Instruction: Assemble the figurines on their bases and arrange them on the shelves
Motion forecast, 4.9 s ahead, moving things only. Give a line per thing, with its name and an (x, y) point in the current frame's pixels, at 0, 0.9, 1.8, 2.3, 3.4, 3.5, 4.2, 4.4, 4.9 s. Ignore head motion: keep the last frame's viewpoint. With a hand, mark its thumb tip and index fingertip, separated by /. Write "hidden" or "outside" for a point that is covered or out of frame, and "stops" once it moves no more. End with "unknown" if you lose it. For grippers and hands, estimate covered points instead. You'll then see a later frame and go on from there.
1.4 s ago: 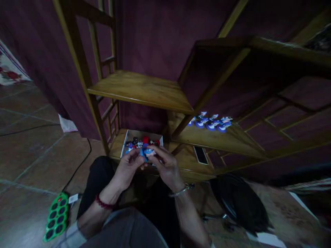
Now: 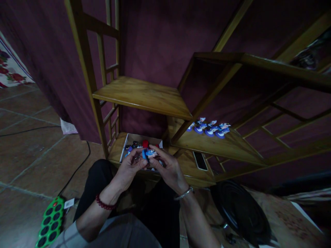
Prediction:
Mickey-style figurine with light blue base: (149, 154) (153, 152) (162, 153) (170, 152) (167, 151) (166, 151) (175, 160) (172, 162) (175, 164)
left hand: (147, 159)/(146, 151) (150, 158)/(150, 148) (160, 159)/(159, 149) (167, 156)/(167, 148) (165, 156)/(164, 149) (165, 157)/(164, 149) (179, 169)/(174, 158) (178, 170)/(173, 160) (182, 173)/(176, 164)
right hand: (151, 159)/(149, 146) (155, 156)/(152, 150) (163, 156)/(162, 149) (172, 154)/(170, 145) (169, 153)/(167, 146) (169, 154)/(166, 147) (177, 164)/(174, 155) (173, 165)/(171, 157) (178, 168)/(174, 159)

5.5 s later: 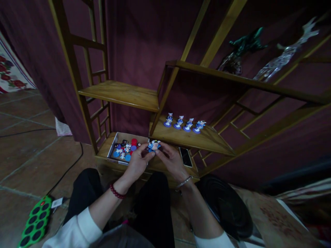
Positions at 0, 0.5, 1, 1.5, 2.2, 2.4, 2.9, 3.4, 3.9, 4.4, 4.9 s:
Mickey-style figurine with light blue base: (154, 146) (161, 142) (170, 141) (175, 142) (178, 139) (178, 138) (181, 137) (187, 138) (191, 138) (195, 139) (196, 139)
left hand: (157, 153)/(156, 145) (163, 150)/(159, 139) (170, 148)/(168, 140) (176, 148)/(176, 139) (177, 145)/(174, 137) (178, 144)/(175, 137) (180, 143)/(178, 137) (187, 144)/(183, 133) (190, 144)/(190, 133) (193, 145)/(192, 135) (195, 146)/(193, 137)
right hand: (156, 151)/(155, 143) (162, 146)/(160, 141) (172, 143)/(170, 139) (175, 144)/(174, 140) (178, 142)/(176, 137) (179, 141)/(176, 137) (184, 140)/(181, 135) (191, 141)/(188, 136) (194, 140)/(191, 136) (197, 142)/(194, 137) (198, 141)/(195, 139)

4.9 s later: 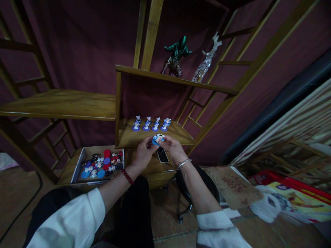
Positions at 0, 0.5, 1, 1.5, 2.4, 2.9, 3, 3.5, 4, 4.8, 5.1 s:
Mickey-style figurine with light blue base: (158, 139) (157, 142) (160, 141) (163, 141) (172, 138) (174, 135) (175, 134) (176, 134) (176, 131) (174, 128) (174, 128)
left hand: (158, 146)/(156, 137) (157, 148)/(154, 137) (159, 148)/(160, 142) (161, 147)/(163, 140) (168, 143)/(170, 136) (167, 141)/(172, 135) (167, 140)/(172, 135) (169, 139)/(174, 134) (169, 139)/(175, 135) (174, 139)/(174, 134) (175, 139)/(174, 135)
right hand: (159, 141)/(157, 139) (157, 145)/(155, 141) (160, 148)/(159, 140) (163, 148)/(164, 139) (170, 144)/(171, 138) (173, 140)/(173, 135) (174, 139)/(174, 135) (175, 138)/(176, 134) (175, 136)/(176, 132) (174, 132)/(174, 130) (174, 132)/(174, 129)

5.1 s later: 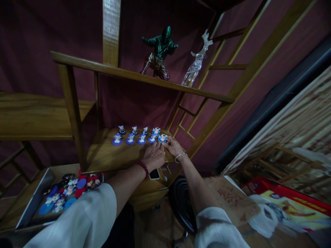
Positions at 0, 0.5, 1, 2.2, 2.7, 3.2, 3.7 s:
right hand: (163, 143)/(163, 141) (163, 143)/(163, 140) (165, 136)/(164, 132) (159, 132)/(158, 131) (159, 132)/(160, 131) (160, 132)/(160, 130) (166, 135)/(166, 132)

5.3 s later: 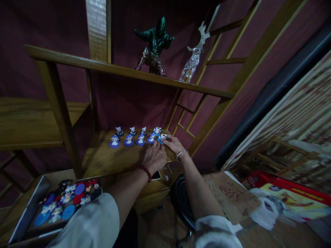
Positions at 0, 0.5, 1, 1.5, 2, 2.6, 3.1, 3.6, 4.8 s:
left hand: (164, 154)/(163, 154) (164, 153)/(163, 152) (164, 154)/(163, 152) (164, 154)/(163, 152) (164, 153)/(163, 152) (164, 154)/(162, 153) (162, 158)/(162, 157) (157, 163)/(159, 162) (127, 178)/(137, 170)
right hand: (161, 140)/(161, 139) (161, 140)/(161, 138) (161, 140)/(161, 138) (162, 141)/(162, 135) (164, 143)/(162, 135) (167, 143)/(164, 134) (172, 141)/(173, 137) (169, 144)/(168, 143) (137, 151)/(136, 152)

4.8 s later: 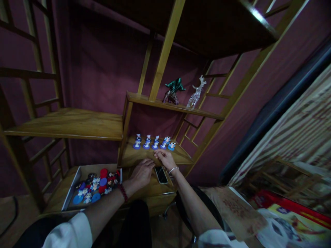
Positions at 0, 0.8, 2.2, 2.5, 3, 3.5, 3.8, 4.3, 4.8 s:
left hand: (150, 169)/(157, 165) (149, 177)/(155, 165) (97, 205)/(109, 191) (91, 206)/(98, 200) (88, 203)/(90, 205) (83, 202)/(87, 199) (84, 201)/(88, 200) (83, 198)/(89, 194) (83, 198)/(88, 195)
right hand: (157, 152)/(155, 152) (154, 155)/(151, 153) (105, 196)/(101, 197) (101, 193)/(99, 192) (101, 196)/(98, 194) (95, 195)/(93, 190) (94, 194)/(94, 187) stops

